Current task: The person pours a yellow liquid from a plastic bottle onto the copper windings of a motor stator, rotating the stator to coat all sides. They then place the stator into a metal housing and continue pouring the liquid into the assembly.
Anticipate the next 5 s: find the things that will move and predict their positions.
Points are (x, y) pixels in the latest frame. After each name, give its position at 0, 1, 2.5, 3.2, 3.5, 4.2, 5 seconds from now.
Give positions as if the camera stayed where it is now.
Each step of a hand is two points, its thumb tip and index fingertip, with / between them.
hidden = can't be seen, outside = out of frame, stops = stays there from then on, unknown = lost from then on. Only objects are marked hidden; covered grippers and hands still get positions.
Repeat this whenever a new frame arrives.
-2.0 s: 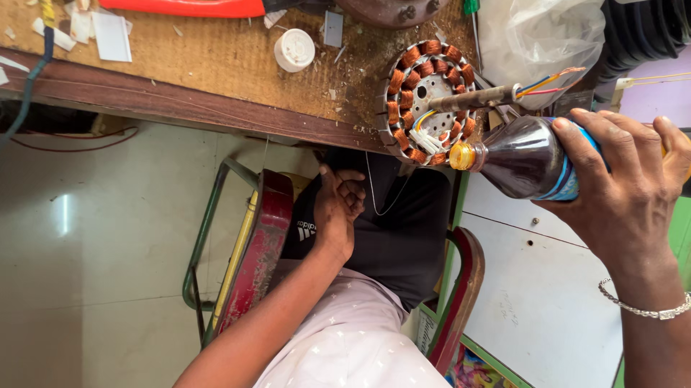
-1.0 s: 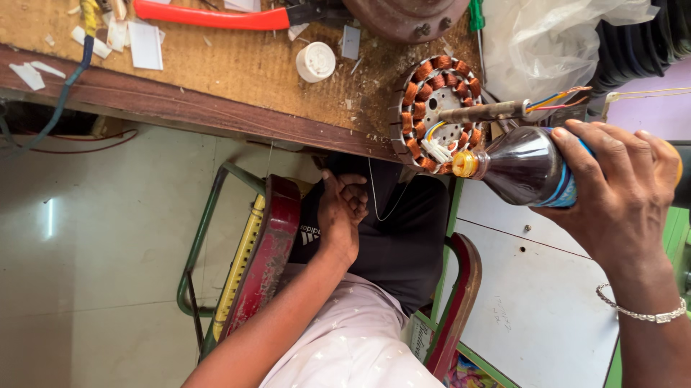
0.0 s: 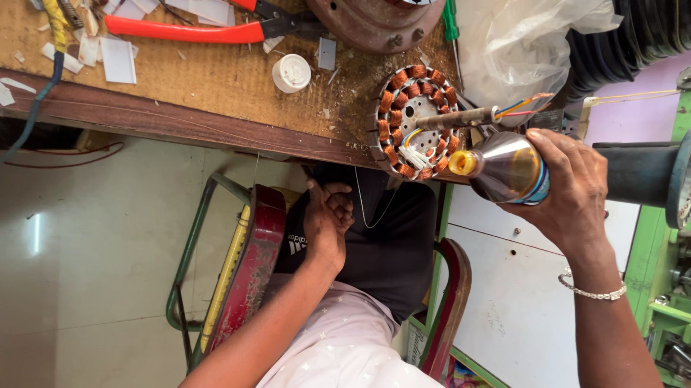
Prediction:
plastic bottle with blue label: (516, 169) (529, 177) (388, 263) (381, 275) (386, 271) (420, 268) (421, 265)
teal-handled needle-nose pliers: hidden hidden hidden hidden hidden (438, 307) (531, 307)
left hand: (309, 182)/(346, 193) (318, 173)/(346, 187) (384, 292)/(384, 231) (389, 303)/(370, 245) (387, 306)/(380, 243) (417, 296)/(420, 242) (427, 284)/(421, 248)
right hand: (493, 193)/(531, 134) (493, 201)/(555, 146) unknown

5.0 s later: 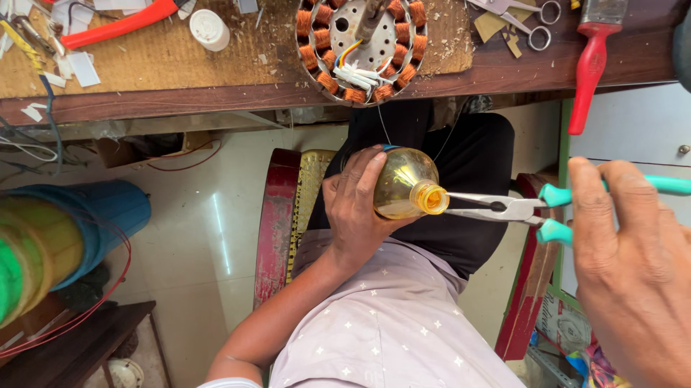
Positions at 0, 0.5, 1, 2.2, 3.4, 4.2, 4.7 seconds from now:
plastic bottle with blue label: (402, 181) (393, 184) (386, 183) (384, 173) (377, 165) stops
teal-handled needle-nose pliers: (545, 211) (527, 231) (500, 262) (486, 266) (487, 280) (479, 212) (473, 215)
left hand: (426, 206)/(382, 159) (425, 209)/(381, 165) (415, 211)/(372, 171) (412, 200)/(367, 162) (402, 188)/(350, 148) stops
right hand: (592, 224)/(590, 159) (563, 245)/(573, 178) (534, 258)/(556, 263) (474, 279)/(460, 244) (476, 297)/(461, 236) (466, 254)/(437, 199) (478, 250)/(427, 201)

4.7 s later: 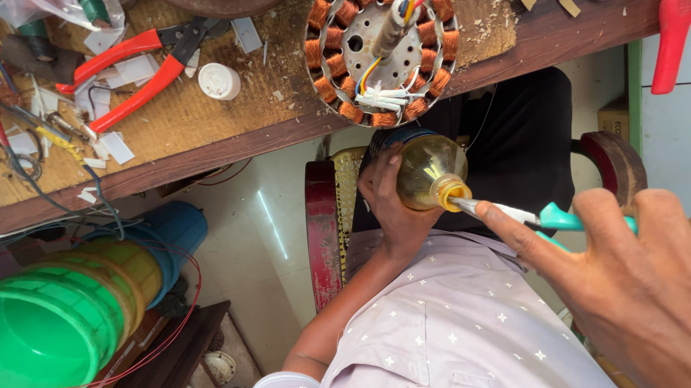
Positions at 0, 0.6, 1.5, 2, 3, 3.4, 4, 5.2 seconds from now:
plastic bottle with blue label: (424, 168) (425, 170) (425, 169) (429, 169) (399, 156) (419, 174) (543, 238) (599, 150)
teal-handled needle-nose pliers: (551, 222) (560, 227) (555, 227) (558, 234) outside outside stops
left hand: (456, 189)/(394, 159) (454, 187)/(392, 159) (455, 184)/(391, 159) (454, 184)/(396, 158) (433, 179)/(363, 139) (446, 199)/(377, 161) (586, 286)/(486, 202) (399, 176)/(304, 151)
right hand: (560, 260)/(491, 211) (592, 244)/(501, 212) (595, 239)/(496, 206) (546, 250)/(490, 208) outside outside (530, 272)/(575, 183) (551, 189)/(609, 96)

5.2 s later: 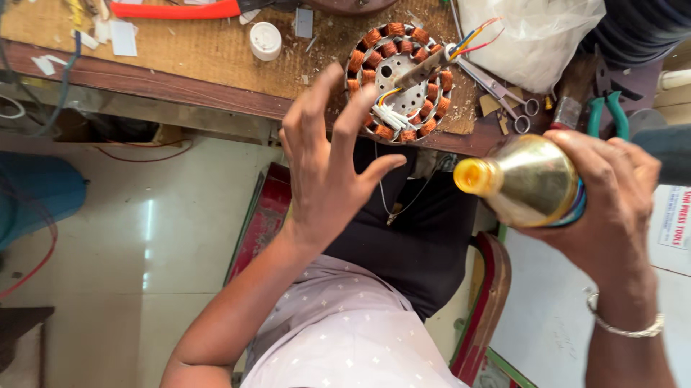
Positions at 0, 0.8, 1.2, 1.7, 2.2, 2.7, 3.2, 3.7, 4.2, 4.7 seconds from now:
plastic bottle with blue label: (540, 181) (522, 115) (516, 110) (528, 110) (527, 112) (525, 116) (520, 119) (526, 113) (531, 104) (536, 100)
copper-wound stator with shaft and wires: (398, 84) (401, 84) (397, 81) (391, 77) (393, 76) (395, 76) (393, 71) (391, 69) (393, 71) (397, 70)
left hand: (406, 164)/(369, 100) (422, 146)/(364, 59) (419, 142)/(356, 58) (413, 132)/(349, 57) (413, 133)/(350, 58) (405, 139)/(351, 56) (400, 131)/(346, 44) (398, 133)/(350, 41) (397, 135)/(357, 39) (393, 138)/(362, 42)
right hand: (498, 212)/(559, 140) (509, 146)/(514, 72) (510, 147)/(511, 69) (513, 151)/(514, 65) (515, 156)/(512, 73) (519, 155)/(509, 72) (516, 156)/(505, 73) (525, 146)/(515, 68) (524, 139)/(517, 60) (525, 124)/(534, 54)

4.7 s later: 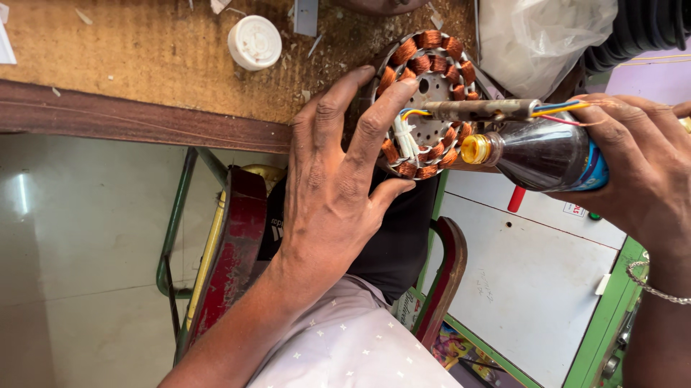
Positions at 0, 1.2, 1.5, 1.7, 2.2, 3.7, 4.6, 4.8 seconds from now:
plastic bottle with blue label: (567, 154) (580, 126) (576, 129) (574, 128) (575, 128) (576, 128) (575, 125) (573, 123)
copper-wound stator with shaft and wires: (423, 106) (433, 106) (430, 106) (433, 107) (442, 108) stops
left hand: (413, 192)/(406, 90) (403, 192)/(403, 79) (401, 184)/(396, 82) (394, 176)/(387, 71) (434, 225)/(405, 76) (388, 186)/(402, 79) (416, 195)/(413, 77) (432, 215)/(405, 79)
right hand: (543, 170)/(582, 108) (550, 159)/(595, 81) (542, 158)/(590, 83) (541, 156)/(586, 82) (542, 152)/(587, 79) (536, 157)/(590, 79) (533, 160)/(586, 78) (532, 162)/(586, 78)

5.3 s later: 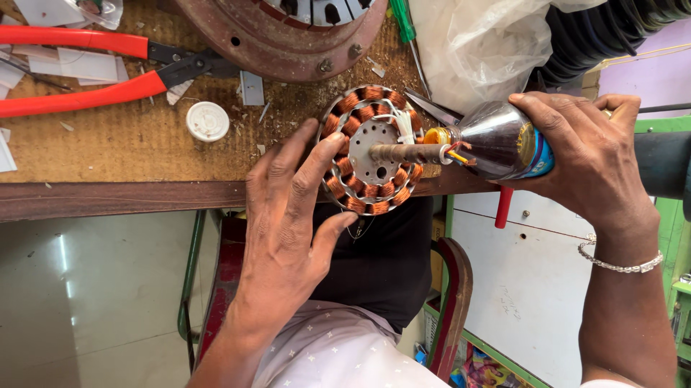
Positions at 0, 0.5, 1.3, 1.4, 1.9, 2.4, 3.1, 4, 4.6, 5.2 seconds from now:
plastic bottle with blue label: (516, 140) (518, 140) (517, 137) (515, 138) (516, 132) (515, 131) stops
left hand: (362, 227)/(327, 139) (381, 228)/(331, 146) (374, 235)/(312, 143) (388, 244)/(320, 145) (377, 232)/(315, 143) (373, 230)/(305, 142) (367, 224)/(320, 143) (355, 223)/(355, 162) (386, 231)/(334, 157) (393, 233)/(342, 155)
right hand: (489, 180)/(517, 100) (490, 183)/(519, 98) (492, 178)/(521, 94) (493, 179)/(520, 95) (492, 182)/(519, 89) (491, 178)/(520, 87) (493, 174)/(518, 82) (505, 176)/(512, 67) (499, 174)/(509, 68) (499, 185)/(509, 74)

